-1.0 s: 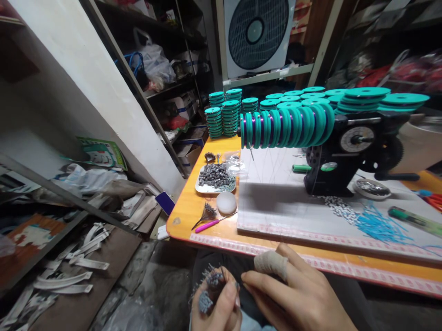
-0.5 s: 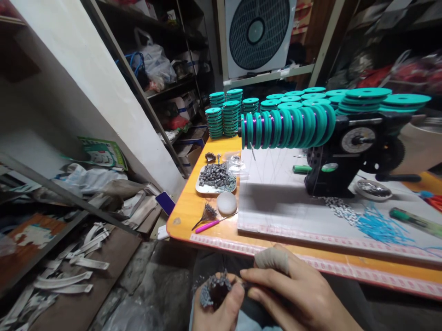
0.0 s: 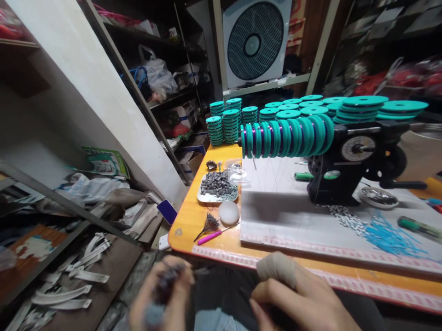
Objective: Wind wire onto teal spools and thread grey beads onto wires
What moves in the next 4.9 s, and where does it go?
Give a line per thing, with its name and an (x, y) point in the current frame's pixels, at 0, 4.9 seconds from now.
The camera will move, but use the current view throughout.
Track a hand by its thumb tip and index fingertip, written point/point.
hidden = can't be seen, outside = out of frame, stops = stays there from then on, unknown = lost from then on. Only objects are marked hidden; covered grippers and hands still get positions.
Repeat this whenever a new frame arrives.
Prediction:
bunch of grey-beaded wires: (163, 290) (195, 227)
left hand: (182, 249)/(178, 257) (205, 228)/(204, 230)
right hand: (265, 288)/(260, 310) (263, 296)/(249, 305)

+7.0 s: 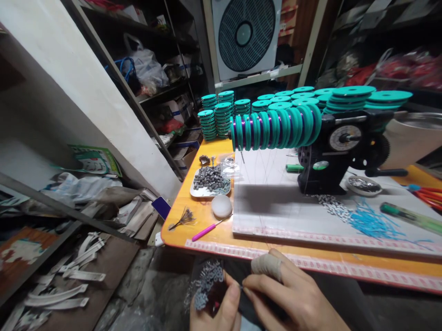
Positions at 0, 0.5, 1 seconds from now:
single thin wire: hidden (243, 284) (229, 280)
right hand: (255, 283)/(245, 293) (255, 288)/(241, 283) (256, 282)/(246, 295)

